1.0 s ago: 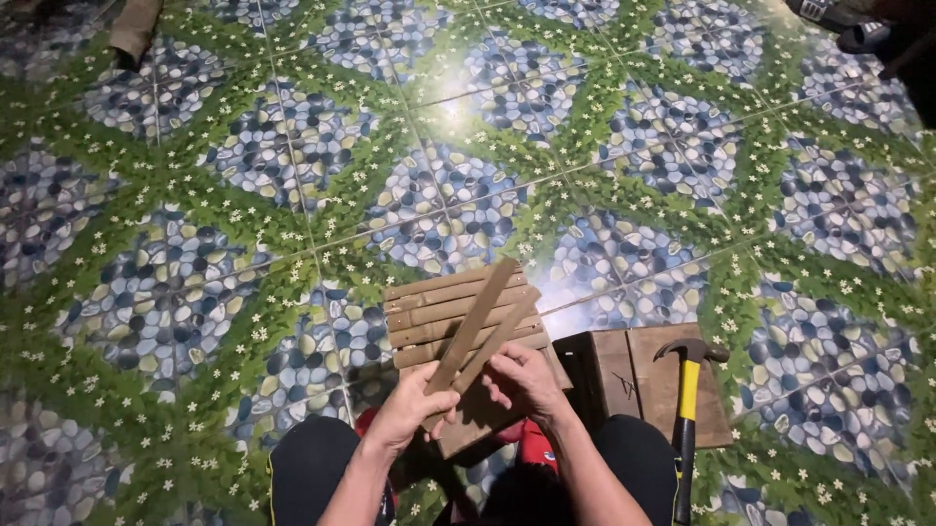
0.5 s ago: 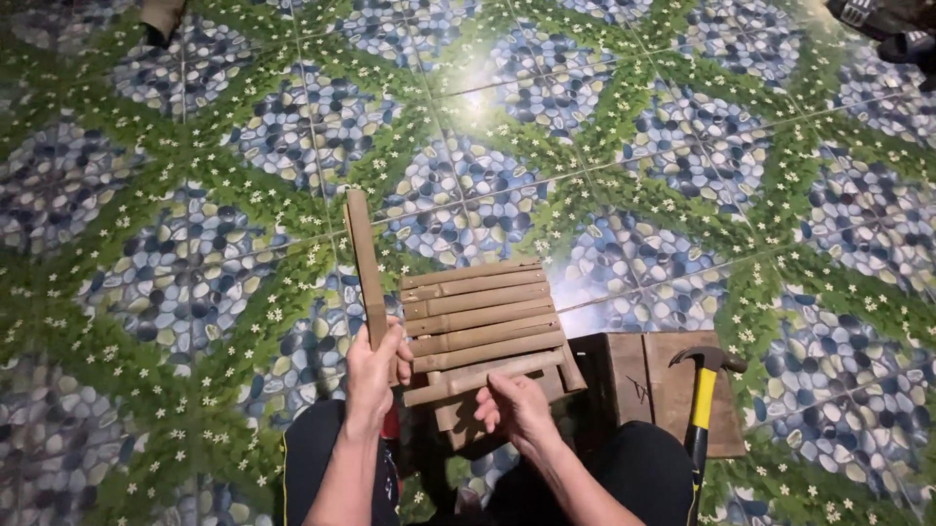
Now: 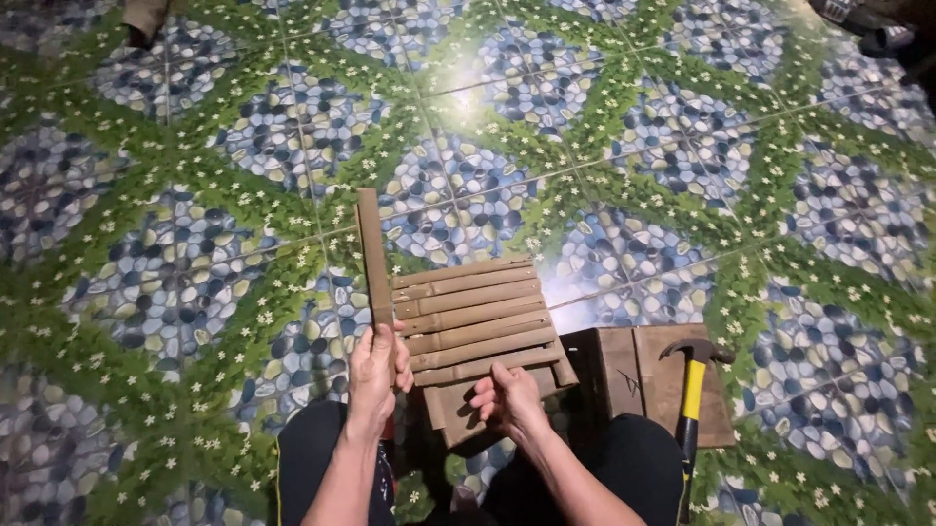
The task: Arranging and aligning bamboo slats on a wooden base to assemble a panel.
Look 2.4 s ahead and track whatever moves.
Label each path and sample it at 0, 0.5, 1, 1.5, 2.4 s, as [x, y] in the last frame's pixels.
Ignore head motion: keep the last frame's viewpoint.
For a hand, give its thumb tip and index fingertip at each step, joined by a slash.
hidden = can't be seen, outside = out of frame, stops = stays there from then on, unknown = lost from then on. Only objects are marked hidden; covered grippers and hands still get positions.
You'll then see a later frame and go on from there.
flat bamboo slat: [486, 367] [509, 364] [492, 365] [521, 363] [521, 363]
flat bamboo slat: [377, 278] [392, 284] [406, 290] [484, 342] [479, 378]
flat bamboo slat: [370, 285] [383, 286] [390, 294] [468, 318] [415, 292]
left hand: [383, 325]/[403, 327] [382, 323]/[415, 330] [389, 322]/[409, 337] [453, 365]/[446, 366] [405, 327]/[417, 331]
right hand: [494, 362]/[478, 390] [491, 362]/[487, 378] [491, 360]/[482, 375] [482, 362]/[476, 361] [484, 376]/[475, 392]

